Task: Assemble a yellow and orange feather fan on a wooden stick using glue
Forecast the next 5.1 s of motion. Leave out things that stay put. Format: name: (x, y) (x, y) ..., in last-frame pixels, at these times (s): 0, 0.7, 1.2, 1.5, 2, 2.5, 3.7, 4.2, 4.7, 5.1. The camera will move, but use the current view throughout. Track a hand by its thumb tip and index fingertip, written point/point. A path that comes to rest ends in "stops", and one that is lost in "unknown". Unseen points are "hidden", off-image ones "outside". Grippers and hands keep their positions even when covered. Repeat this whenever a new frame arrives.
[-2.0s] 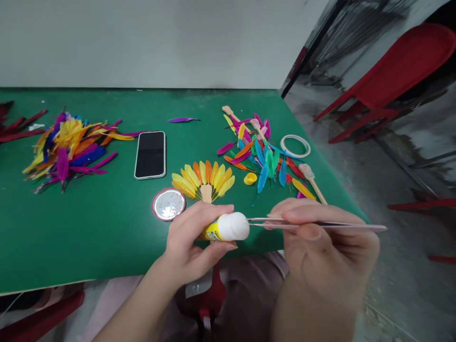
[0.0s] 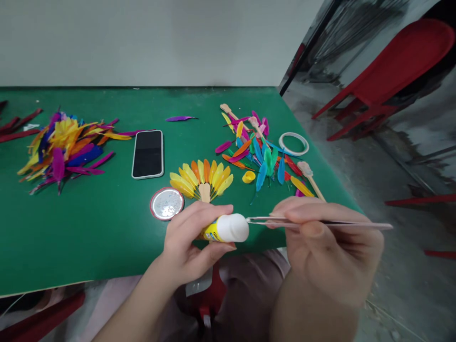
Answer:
pink tweezers: (319, 224) (317, 225) (320, 224) (313, 221) (314, 221) (317, 224) (323, 225) (329, 227) (332, 230) (333, 230)
tiny white bead: (248, 220) (246, 220) (248, 222) (247, 222) (248, 223) (250, 225) (254, 227) (259, 228) (263, 232) (264, 234)
right hand: (304, 222)/(295, 216) (299, 219)/(294, 216) (305, 222)/(298, 219) (300, 218)/(293, 215) (299, 214)/(292, 213) (302, 218)/(298, 218) (304, 221)/(298, 217) (304, 227)/(304, 224) (306, 225)/(305, 225) (308, 227)/(304, 227)

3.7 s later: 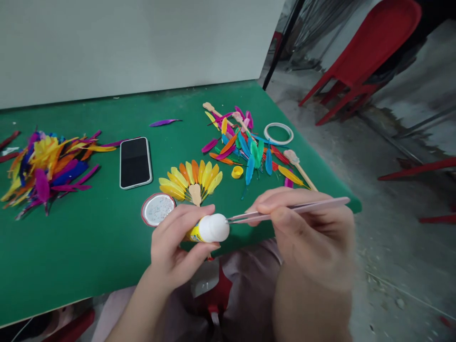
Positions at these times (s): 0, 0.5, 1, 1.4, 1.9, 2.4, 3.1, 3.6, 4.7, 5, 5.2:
yellow and white glue stick: (209, 230) (208, 230) (208, 230) (208, 229) (208, 230) (206, 229) (207, 229) (207, 230) (203, 226) stops
pink tweezers: (288, 211) (291, 213) (295, 214) (296, 214) (296, 211) (293, 213) (295, 214) (295, 217) (261, 199) (264, 204) (266, 204)
tiny white bead: (227, 221) (229, 223) (233, 226) (234, 227) (234, 221) (231, 225) (232, 224) (232, 228) (231, 212) (219, 218) (220, 218)
left hand: (217, 242)/(214, 209) (216, 243)/(214, 209) (216, 244)/(213, 210) (216, 243)/(213, 209) (216, 244)/(213, 210) (215, 244)/(210, 210) (216, 243)/(211, 210) (216, 244)/(213, 210) (214, 237)/(208, 208) stops
right hand: (273, 209)/(264, 207) (273, 215)/(268, 212) (273, 213)/(270, 214) (275, 214)/(269, 216) (278, 211)/(273, 212) (271, 212)/(265, 213) (275, 211)/(269, 212) (269, 211)/(267, 211) (267, 182)/(255, 192) (255, 190)/(251, 198) (258, 191)/(254, 199)

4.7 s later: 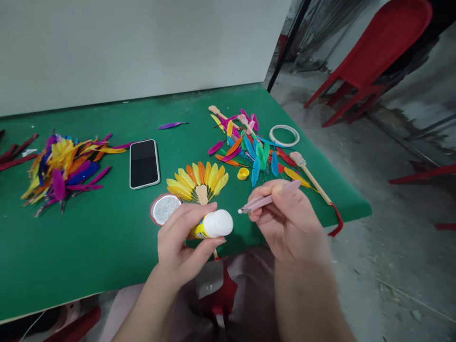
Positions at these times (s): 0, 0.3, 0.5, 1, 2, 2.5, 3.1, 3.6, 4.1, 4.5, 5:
yellow and white glue stick: (212, 225) (209, 226) (209, 226) (209, 225) (210, 225) (208, 225) (195, 214) (184, 216) (173, 219) (176, 220) (177, 220)
pink tweezers: (269, 199) (272, 203) (274, 204) (276, 206) (278, 209) (278, 208) (299, 190) (244, 182) (238, 181) stops
tiny white bead: (240, 211) (229, 217) (229, 216) (229, 219) (229, 222) (229, 221) (263, 196) (224, 181) (223, 181) (223, 182) hidden
left hand: (222, 236)/(217, 207) (221, 238)/(214, 207) (221, 240)/(215, 208) (219, 237)/(214, 207) (218, 235)/(215, 207) (219, 238)/(213, 206) (202, 225)/(193, 202) unknown
right hand: (275, 183)/(263, 192) (263, 190)/(259, 198) (266, 191)/(262, 198) (269, 196)/(264, 200) (271, 201)/(267, 204) (271, 201)/(266, 205) (303, 175)/(289, 183) (233, 176)/(231, 180) (230, 177)/(228, 180) stops

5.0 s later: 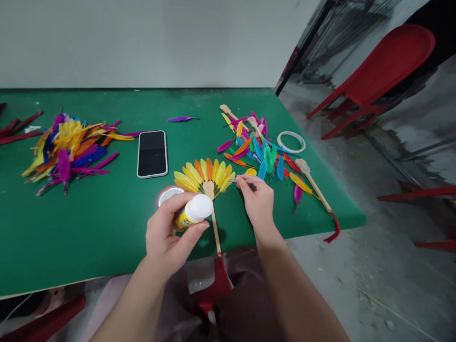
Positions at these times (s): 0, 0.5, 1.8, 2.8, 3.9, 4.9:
yellow and white glue stick: (195, 211) (195, 208) (88, 189) (64, 188) (84, 186) (94, 185)
pink tweezers: (248, 181) (249, 183) (248, 178) (187, 197) (194, 191) (187, 193)
left hand: (201, 223)/(194, 199) (205, 217)/(196, 197) (97, 192)/(106, 170) (63, 190)/(86, 177) (85, 190)/(100, 175) (91, 191)/(108, 172)
right hand: (239, 177)/(235, 180) (239, 178)/(237, 179) (235, 176)/(234, 170) (177, 199)/(176, 200) (186, 191)/(184, 202) (179, 195)/(174, 194)

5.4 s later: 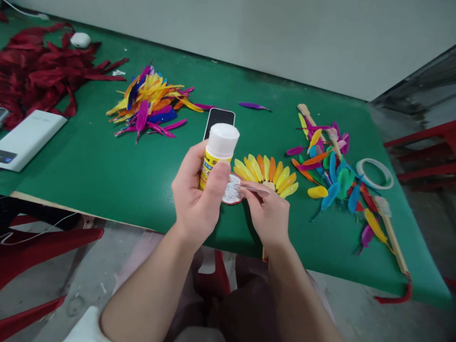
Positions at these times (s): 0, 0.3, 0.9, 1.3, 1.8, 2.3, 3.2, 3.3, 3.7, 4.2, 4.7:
yellow and white glue stick: (219, 154) (219, 155) (205, 152) (209, 151) (211, 151) stops
left hand: (223, 162)/(229, 144) (225, 161)/(231, 144) (209, 157)/(219, 143) (214, 159)/(220, 140) (216, 160)/(222, 141) stops
right hand: (245, 188)/(237, 186) (246, 187)/(240, 186) (246, 180)/(240, 175) (246, 184)/(240, 181) (242, 186)/(236, 183) (242, 186)/(235, 184) (246, 188)/(240, 184) stops

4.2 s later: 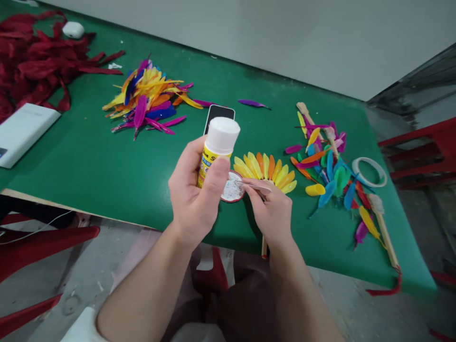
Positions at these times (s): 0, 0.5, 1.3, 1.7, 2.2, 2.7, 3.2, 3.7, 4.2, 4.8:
yellow and white glue stick: (219, 150) (219, 150) (221, 150) (221, 150) (221, 150) (221, 150) (219, 147) (233, 155) (230, 155) (233, 158)
pink tweezers: (253, 185) (254, 185) (251, 184) (251, 184) (250, 182) (250, 182) (266, 182) (276, 183) stops
left hand: (225, 158)/(229, 140) (224, 157)/(230, 139) (227, 156)/(230, 143) (226, 157)/(231, 141) (225, 159)/(231, 141) (227, 156)/(231, 141) (227, 147)/(229, 147) (243, 153)/(243, 160) (241, 151)/(239, 158) (244, 155)/(240, 163)
right hand: (247, 185)/(239, 182) (247, 185)/(240, 181) (243, 183)/(237, 180) (244, 182)/(237, 179) (241, 181)/(235, 178) (242, 181)/(234, 178) (256, 180)/(252, 179) (267, 182)/(262, 178) stops

